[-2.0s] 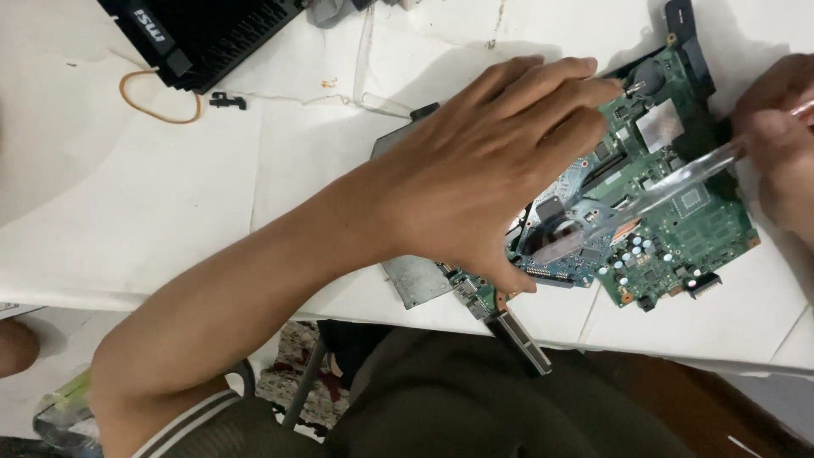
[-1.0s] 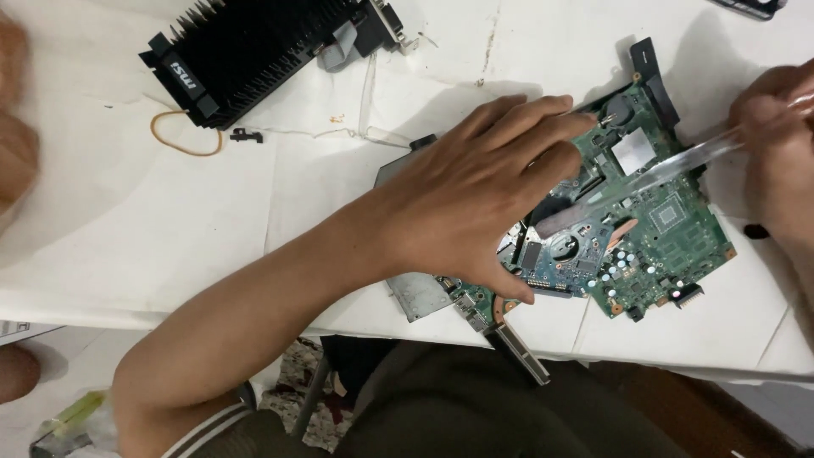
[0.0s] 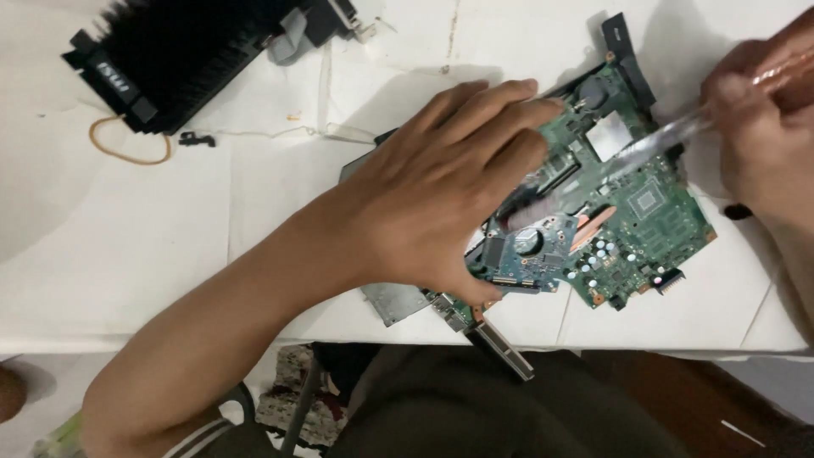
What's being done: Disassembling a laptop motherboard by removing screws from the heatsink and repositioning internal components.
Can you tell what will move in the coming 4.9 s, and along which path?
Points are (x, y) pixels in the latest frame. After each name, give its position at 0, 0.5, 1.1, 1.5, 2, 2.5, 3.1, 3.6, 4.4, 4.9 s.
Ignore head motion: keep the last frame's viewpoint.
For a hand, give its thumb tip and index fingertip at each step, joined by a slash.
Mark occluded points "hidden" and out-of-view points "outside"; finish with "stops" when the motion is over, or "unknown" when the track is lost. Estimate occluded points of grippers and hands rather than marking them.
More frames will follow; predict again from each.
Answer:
clear toothbrush with orange handle: (664, 140) (655, 156) (647, 122) (639, 147) (634, 143) (637, 133) (673, 87) (704, 112) (671, 129) (666, 117)
small blue circuit board: (525, 239) (531, 227) (544, 222) (560, 231) (555, 212) (555, 217) (559, 219) (557, 218) (537, 190) (531, 180)
left hand: (493, 302)/(534, 159) (496, 302)/(534, 168) (515, 297)/(529, 156) (520, 292)/(574, 144) (533, 286)/(533, 126) (530, 289)/(564, 146) (542, 290)/(557, 156) (537, 290)/(556, 158) (549, 266)/(501, 126) (546, 249)/(503, 144)
right hand: (726, 74)/(745, 77) (703, 90)/(738, 98) (699, 55)/(726, 97) (672, 99)/(758, 49) (678, 94)/(687, 100) (686, 81)/(683, 93) (761, 3)/(744, 35) (806, 20)/(731, 103) (733, 49)/(735, 79) (732, 33)/(739, 70)

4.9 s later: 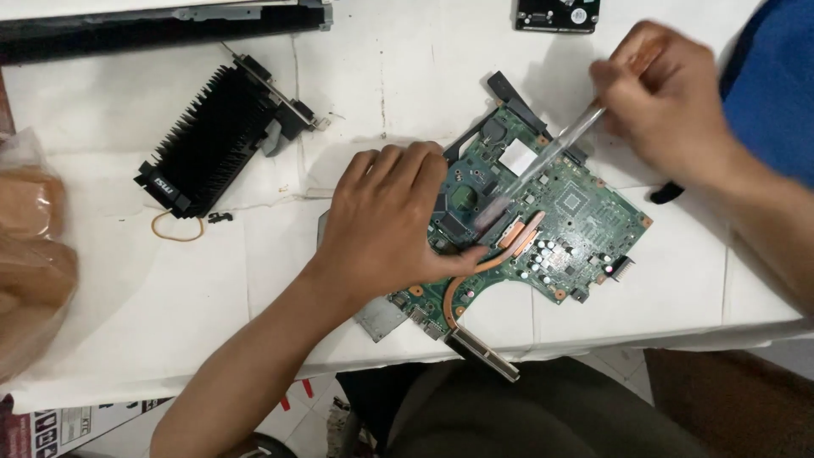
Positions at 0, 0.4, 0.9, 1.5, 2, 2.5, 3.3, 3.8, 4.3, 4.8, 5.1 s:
clear toothbrush with orange handle: (572, 132) (575, 137) (585, 122) (567, 145) (633, 53) (617, 37) (581, 137) (576, 137) (567, 134) (580, 106) (580, 115)
small blue circuit board: (460, 198) (459, 194) (458, 193) (455, 195) (457, 191) (443, 182) (454, 237) (461, 209) (458, 220) stops
left hand: (488, 251)/(432, 176) (483, 246)/(435, 174) (488, 242)/(434, 172) (482, 244)/(432, 173) (474, 249)/(448, 152) (427, 171)/(454, 200) (470, 291)/(467, 193) (458, 266)/(467, 161) (454, 264)/(471, 184) stops
right hand: (597, 63)/(609, 87) (605, 65)/(615, 83) (620, 46)/(630, 65) (597, 76)/(602, 99) outside/(703, 15) outside (601, 91)/(591, 107) (598, 79)/(600, 103) (584, 82)/(585, 98) (603, 40)/(599, 73) (593, 52)/(597, 72)

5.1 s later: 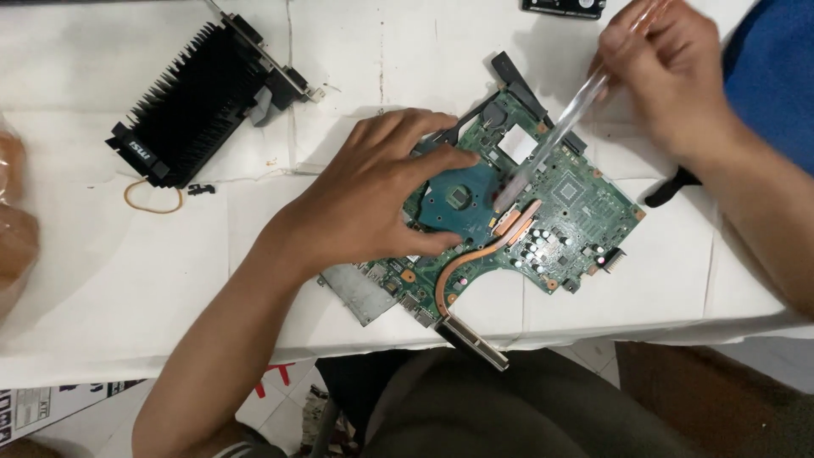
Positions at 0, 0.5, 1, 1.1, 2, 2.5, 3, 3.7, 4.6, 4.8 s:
clear toothbrush with orange handle: (585, 98) (586, 100) (581, 111) (569, 124) (616, 75) (577, 124) (594, 105) (569, 140) (559, 134) (568, 116)
small blue circuit board: (458, 198) (458, 197) (459, 198) (457, 199) (457, 198) (405, 114) (387, 99) stops
left hand: (454, 246)/(474, 161) (455, 247)/(475, 159) (455, 246)/(475, 163) (454, 246)/(472, 163) (460, 249)/(468, 159) (426, 155)/(415, 84) (470, 262)/(490, 145) (468, 241)/(488, 151) stops
right hand: (604, 32)/(606, 54) (609, 27)/(603, 64) (596, 53)/(597, 72) (588, 62)/(589, 82) outside/(684, 3) (602, 62)/(594, 86) (639, 27)/(626, 63) (578, 83)/(580, 115) (572, 82)/(572, 104) (585, 63)/(585, 81)

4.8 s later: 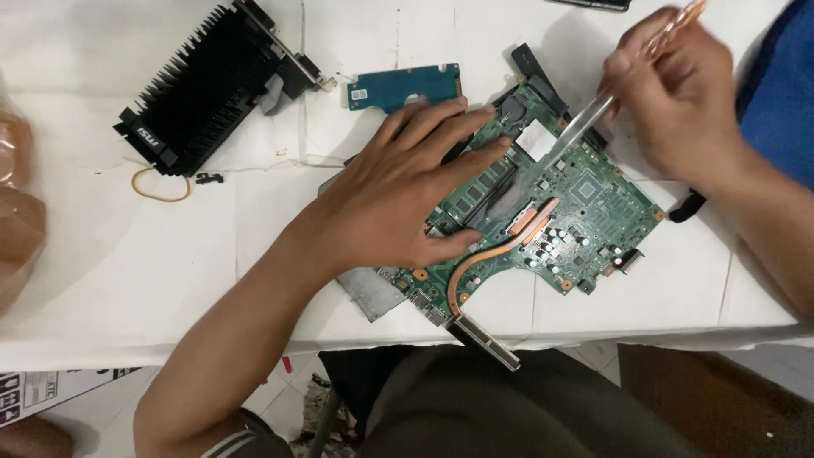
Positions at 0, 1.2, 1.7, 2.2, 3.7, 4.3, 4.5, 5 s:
clear toothbrush with orange handle: (593, 112) (598, 118) (608, 122) (598, 133) (601, 131) (598, 134) stops
right hand: (614, 56)/(613, 76) (629, 49)/(632, 73) (629, 53)/(636, 80) (615, 67)/(622, 95) (616, 58)/(623, 84) (612, 69)/(611, 95) stops

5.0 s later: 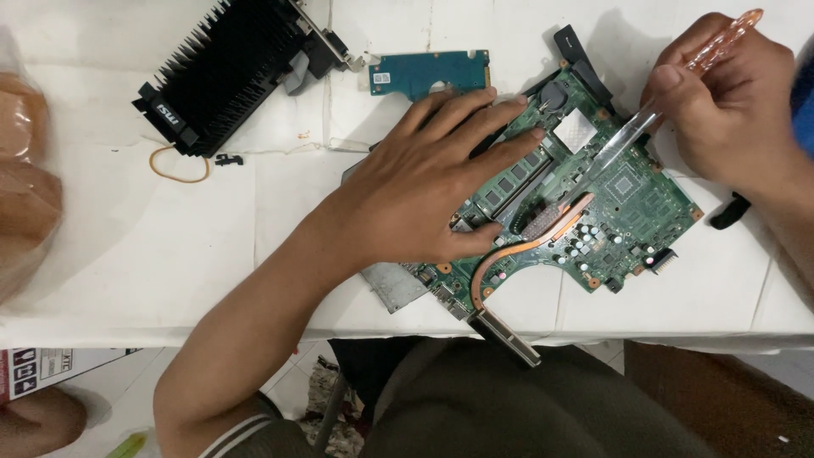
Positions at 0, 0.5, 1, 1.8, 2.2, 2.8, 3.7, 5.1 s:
right hand: (656, 59)/(656, 81) (656, 65)/(646, 99) (653, 61)/(650, 88) (658, 68)/(649, 92) (655, 71)/(652, 91) (650, 69)/(650, 89) (653, 69)/(649, 98) (661, 74)/(650, 84)

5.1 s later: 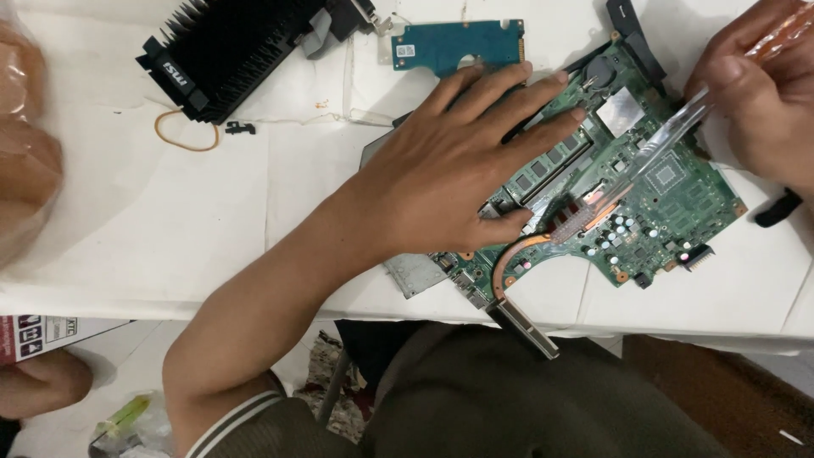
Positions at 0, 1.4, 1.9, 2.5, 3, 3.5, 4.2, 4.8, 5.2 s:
right hand: (721, 54)/(703, 65) (717, 56)/(695, 75) (712, 54)/(688, 90) (713, 51)/(690, 89) (715, 50)/(686, 92) (715, 56)/(687, 81) (710, 52)/(688, 87) (712, 57)/(689, 92) (713, 57)/(692, 80)

